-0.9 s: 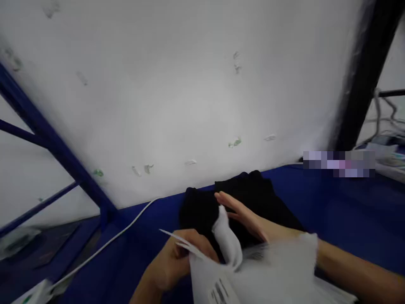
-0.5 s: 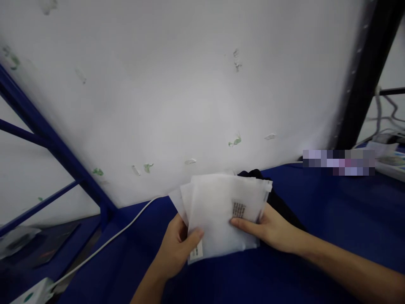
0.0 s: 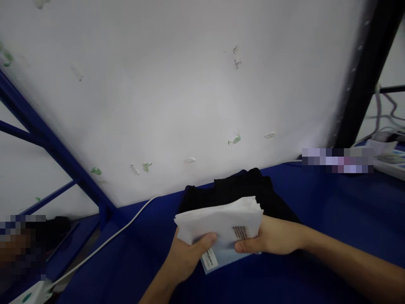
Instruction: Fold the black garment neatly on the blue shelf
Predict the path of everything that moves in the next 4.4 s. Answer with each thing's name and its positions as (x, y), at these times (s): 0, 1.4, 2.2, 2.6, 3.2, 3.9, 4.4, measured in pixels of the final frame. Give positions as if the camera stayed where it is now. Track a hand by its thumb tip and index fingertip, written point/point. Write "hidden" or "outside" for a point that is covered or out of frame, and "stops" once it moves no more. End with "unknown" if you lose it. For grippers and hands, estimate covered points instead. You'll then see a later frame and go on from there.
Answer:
stack of frosted plastic bags: (220, 228) (154, 217) stops
black garment: (228, 193) (228, 193) (219, 208) (218, 204) (223, 203) stops
left hand: (214, 232)/(211, 220) (170, 206)/(173, 202) (203, 238)/(191, 203) (196, 223)/(193, 207) (185, 211)/(190, 206) (189, 214)/(192, 211) (184, 209)/(188, 211)
right hand: (236, 252)/(224, 238) (234, 209)/(229, 208) (253, 218)/(237, 189) (270, 206)/(246, 197) (277, 207)/(261, 203) (271, 196)/(263, 196) (267, 184)/(264, 187)

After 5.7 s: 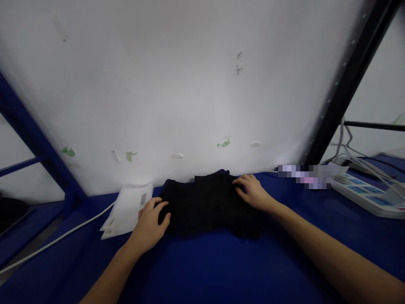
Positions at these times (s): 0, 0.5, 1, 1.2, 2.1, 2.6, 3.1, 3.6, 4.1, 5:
black garment: (202, 203) (201, 207) (199, 207) (199, 207) (199, 209) (202, 210) (204, 209) (197, 215) (193, 219) (195, 219)
left hand: (168, 212)/(169, 203) (168, 212)/(169, 202) (161, 205)/(165, 213) (168, 210)/(172, 209) (172, 210)/(164, 210) (178, 234)/(191, 209) (178, 226)/(193, 217) (174, 223)/(194, 221) (185, 222)/(178, 219) (174, 222)/(183, 227)
right hand: (237, 189)/(231, 185) (231, 227)/(240, 229) (227, 224)/(238, 229) (227, 222)/(238, 228) (227, 222)/(238, 227) (227, 222)/(238, 228) (227, 221)/(237, 227) (218, 236)/(202, 216) (215, 256)/(194, 213) (224, 234)/(198, 229)

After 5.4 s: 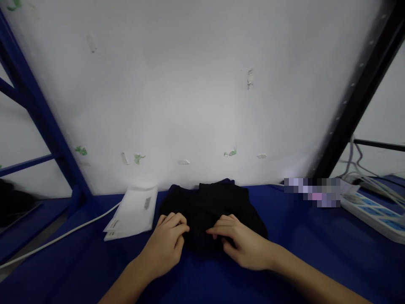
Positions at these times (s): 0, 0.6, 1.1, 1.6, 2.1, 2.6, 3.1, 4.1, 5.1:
black garment: (200, 228) (205, 228) (203, 225) (204, 227) (207, 231) (205, 232) (206, 232) (224, 218) (216, 237)
frosted plastic zip bag: hidden hidden hidden hidden hidden hidden hidden (141, 205) (185, 198)
left hand: (179, 233)/(192, 237) (192, 238)/(204, 226) (186, 235)/(196, 233) (187, 241)/(202, 233) (186, 249)/(210, 227) (195, 236)/(192, 241) (197, 241)/(191, 216) (145, 214)/(148, 206) (171, 216)/(182, 210)
right hand: (228, 245)/(204, 238) (230, 238)/(202, 225) (232, 234)/(211, 231) (230, 234)/(208, 229) (234, 236)/(204, 219) (227, 247)/(205, 221) (217, 255)/(205, 219) (221, 227)/(216, 206) (229, 251)/(212, 231)

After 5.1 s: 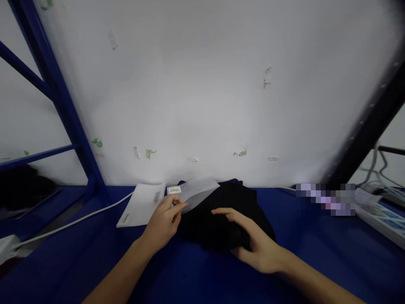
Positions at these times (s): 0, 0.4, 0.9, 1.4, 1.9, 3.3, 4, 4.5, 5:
black garment: (223, 232) (215, 233) (216, 230) (218, 230) (221, 225) (212, 224) (212, 226) (211, 218) (213, 217)
frosted plastic zip bag: (193, 193) (206, 199) (202, 202) (200, 203) (201, 204) (207, 216) (210, 220) (210, 213) (212, 212)
left hand: (179, 210)/(190, 205) (190, 225)/(206, 208) (194, 229)/(213, 208) (199, 232)/(220, 219) (202, 230)/(220, 222) (204, 239)/(217, 213) (204, 245)/(220, 217) (206, 231)/(212, 233) (209, 235)/(216, 240)
right hand: (235, 247)/(220, 227) (226, 248)/(211, 216) (221, 232)/(215, 202) (219, 222)/(216, 203) (225, 211)/(219, 200) (213, 235)/(208, 219) (211, 245)/(201, 237) (220, 241)/(214, 236) (217, 239)/(217, 242)

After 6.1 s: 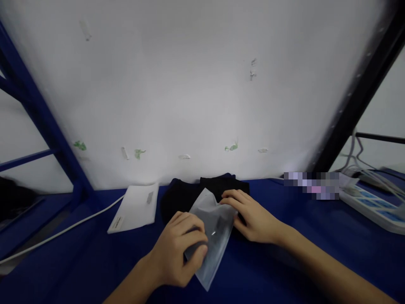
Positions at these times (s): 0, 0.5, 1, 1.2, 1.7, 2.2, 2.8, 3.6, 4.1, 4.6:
frosted plastic zip bag: (208, 234) (210, 242) (210, 242) (210, 241) (209, 241) (212, 240) (206, 228) (261, 189) (268, 190) (272, 190)
black garment: (221, 187) (221, 187) (221, 187) (221, 187) (221, 187) (221, 187) (221, 187) (221, 187) (221, 187) (212, 207)
left hand: (203, 244)/(211, 245) (207, 247)/(215, 221) (207, 247)/(214, 223) (203, 239)/(210, 219) (196, 230)/(198, 213) (198, 229)/(206, 215) (195, 224)/(201, 216) (192, 229)/(202, 222) (192, 229)/(199, 222) (186, 225)/(194, 221)
right hand: (235, 217)/(220, 207) (212, 246)/(199, 214) (211, 246)/(199, 215) (215, 245)/(204, 214) (224, 216)/(216, 204) (225, 206)/(220, 197) (217, 219)/(209, 203) (254, 188)/(257, 182) (254, 186)/(251, 182) (246, 216)/(235, 214)

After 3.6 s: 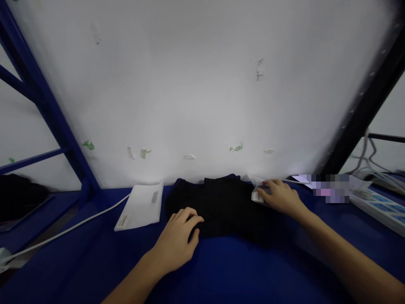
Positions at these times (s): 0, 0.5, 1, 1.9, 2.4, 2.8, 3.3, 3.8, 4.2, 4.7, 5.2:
frosted plastic zip bag: (267, 190) (275, 191) (278, 191) stops
black garment: (218, 209) (218, 209) (217, 208) (215, 205) (215, 206) (216, 206) (213, 206) (213, 206) (213, 207) (213, 207) (208, 210)
left hand: (197, 229)/(207, 222) (197, 228)/(203, 222) (191, 225)/(199, 221) (185, 214)/(190, 219) (186, 211)/(189, 214) (182, 210)/(184, 218) (180, 212)/(180, 210) (182, 215)/(185, 208) (182, 215)/(185, 212) (182, 215)/(184, 213) (179, 209)/(179, 203)
right hand: (260, 189)/(263, 183) (260, 187)/(257, 183) (252, 217)/(240, 215) (249, 200)/(241, 201) (256, 198)/(247, 199) (257, 197)/(251, 202) (247, 205)/(241, 197) (241, 191)/(238, 192) (240, 193)/(237, 191) (244, 190)/(238, 188) (241, 210)/(237, 211)

